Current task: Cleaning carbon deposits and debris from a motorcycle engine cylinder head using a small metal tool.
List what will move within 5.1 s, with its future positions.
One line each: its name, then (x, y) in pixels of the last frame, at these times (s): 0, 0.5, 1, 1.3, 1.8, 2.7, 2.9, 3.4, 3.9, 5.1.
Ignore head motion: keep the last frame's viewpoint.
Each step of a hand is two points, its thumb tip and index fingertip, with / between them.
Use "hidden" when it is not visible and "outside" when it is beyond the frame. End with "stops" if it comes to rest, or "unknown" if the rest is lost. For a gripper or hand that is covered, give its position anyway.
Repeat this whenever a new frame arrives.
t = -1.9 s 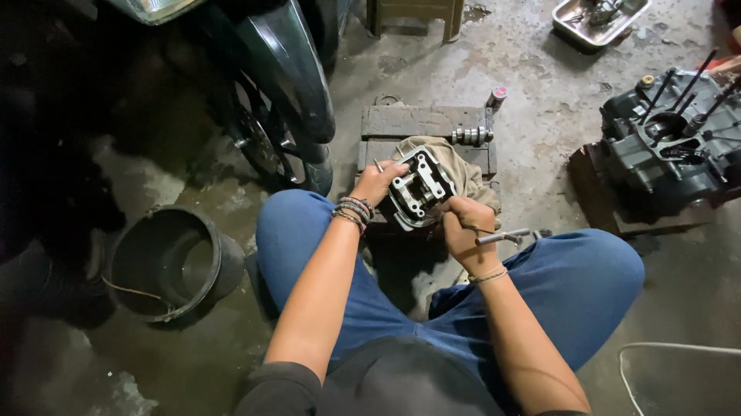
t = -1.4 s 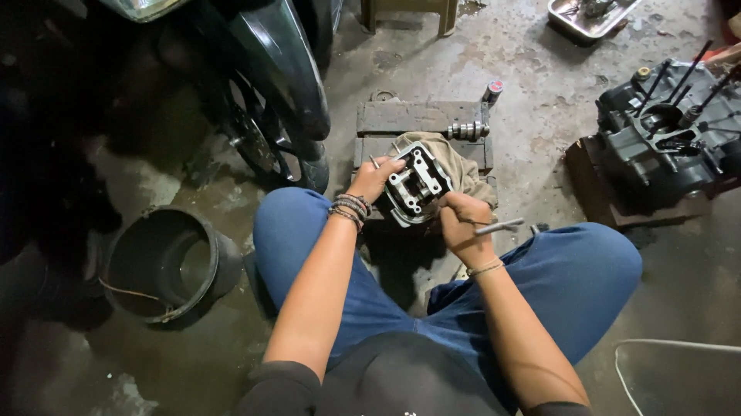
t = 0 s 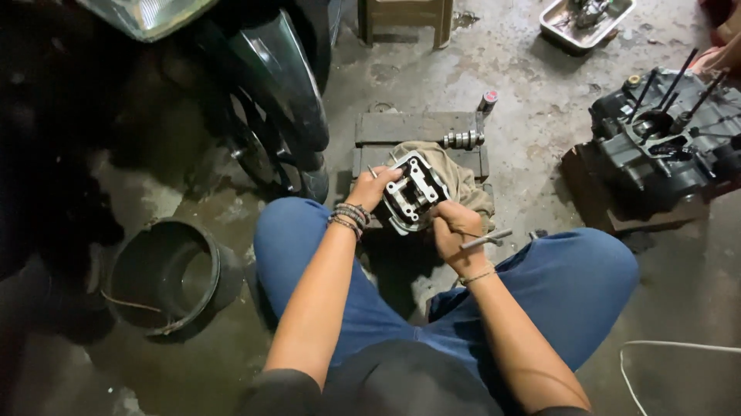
T-handle metal tool: (465, 233) (462, 232) (463, 221) (462, 222) (476, 224) (443, 249) (440, 251) (440, 254) (435, 258) (472, 235)
right hand: (440, 217)/(427, 221) (438, 214)/(427, 218) (441, 211)/(431, 215) (440, 212)/(428, 217) (450, 209)/(438, 217) (426, 225)/(425, 230) (433, 222)/(426, 223) (426, 228)/(426, 232) (424, 229)/(424, 233) (451, 218)/(439, 222)

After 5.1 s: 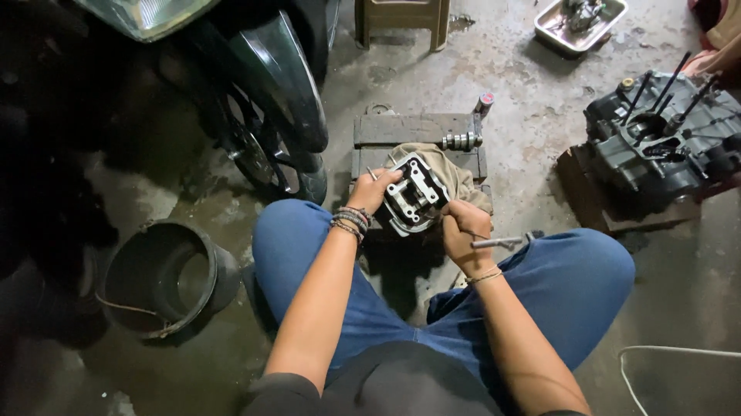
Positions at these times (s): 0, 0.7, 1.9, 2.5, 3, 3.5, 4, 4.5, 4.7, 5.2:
T-handle metal tool: (472, 233) (462, 237) (470, 241) (464, 241) (457, 242) (477, 231) (472, 237) (469, 249) (459, 247) (466, 229)
right hand: (452, 217)/(440, 221) (445, 216)/(437, 219) (447, 221)/(440, 225) (441, 222)/(430, 226) (440, 214)/(432, 214) (458, 213)/(445, 217) (455, 212)/(443, 217) (446, 220)/(429, 223) (437, 219)/(426, 224) (449, 216)/(436, 221)

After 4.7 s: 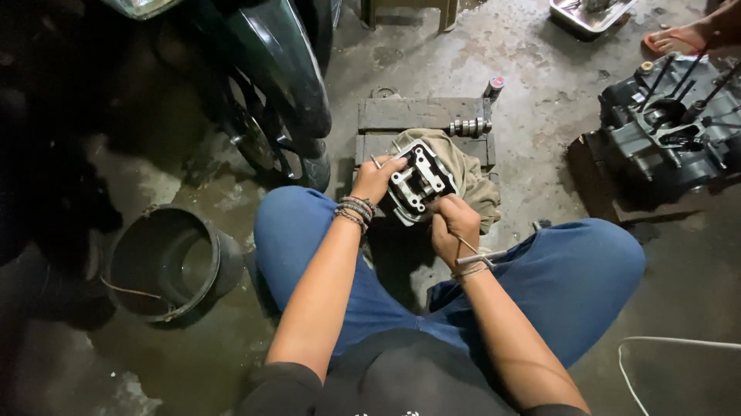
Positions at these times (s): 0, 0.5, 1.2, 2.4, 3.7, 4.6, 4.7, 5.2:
T-handle metal tool: (462, 239) (470, 221) (466, 232) (472, 233) (480, 219) (486, 225) (483, 224) (472, 229)
right hand: (440, 210)/(429, 215) (452, 207)/(439, 212) (443, 209)/(432, 213) (451, 213)/(437, 219) (458, 204)/(442, 209) (465, 204)/(447, 209) (463, 205)/(446, 210) (448, 209)/(432, 212)

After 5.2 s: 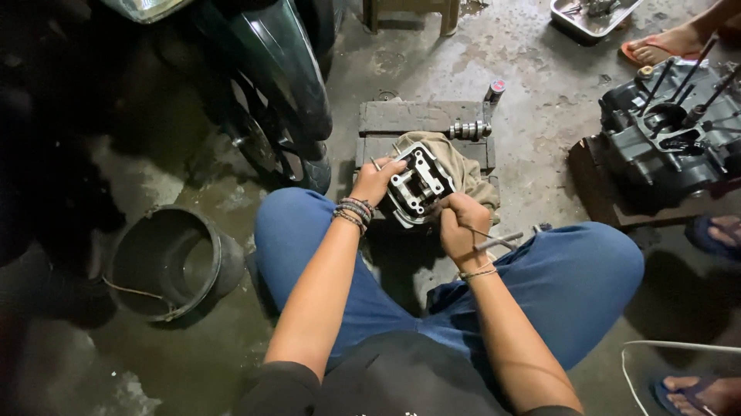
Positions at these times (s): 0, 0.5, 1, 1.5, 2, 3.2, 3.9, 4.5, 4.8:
metal cylinder head: (419, 183) (421, 185) (419, 186) (419, 186) (414, 188) (404, 185) stops
T-handle metal tool: (472, 229) (484, 220) (466, 241) (490, 232) (489, 243) (442, 236) (440, 229) (437, 234) (437, 235)
left hand: (409, 164)/(406, 165) (407, 166)/(404, 167) (408, 167)/(404, 167) (404, 169)/(401, 165) (396, 159)/(395, 165) (383, 157)/(383, 169) (386, 161)/(387, 174) stops
right hand: (449, 209)/(433, 212) (466, 204)/(449, 209) (450, 214)/(436, 220) (470, 213)/(451, 210) (456, 223)/(451, 219) (418, 211)/(412, 208) (417, 208)/(412, 203) (413, 215)/(406, 210) (413, 211)/(405, 209)

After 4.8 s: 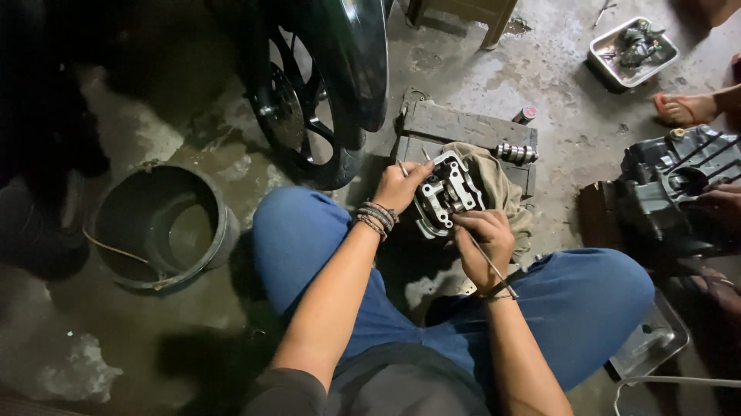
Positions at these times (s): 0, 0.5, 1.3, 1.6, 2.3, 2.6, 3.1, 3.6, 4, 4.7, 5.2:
metal cylinder head: (447, 194) (446, 196) (449, 193) (451, 197) (477, 176) (472, 201) (442, 164) (429, 171) (430, 180) (430, 188) (437, 188)
T-handle metal tool: (482, 252) (495, 263) (536, 272) (512, 255) (531, 257) (532, 254) (529, 251) (519, 262) (515, 267) (505, 268) (490, 196)
beige rag: (499, 188) (499, 188) (495, 199) (501, 189) (506, 201) (516, 192) (515, 194) (509, 201) stops
left hand: (434, 167)/(428, 178) (430, 162)/(420, 174) (428, 163)/(413, 178) (440, 169)/(422, 160) (484, 201)/(493, 163) (468, 238)/(489, 208) (416, 151)/(414, 136) (395, 149)/(396, 144) (405, 154)/(408, 149) (414, 157)/(415, 155) (424, 154)/(422, 159)
right hand: (460, 223)/(454, 220) (470, 236)/(467, 233) (524, 224)/(519, 213) (513, 215)/(501, 203) (535, 217)/(521, 205) (536, 219)/(521, 208) (526, 218)/(523, 203) (513, 225)/(508, 200) (501, 233)/(496, 221) (488, 237)/(483, 229) (495, 171)/(486, 149)

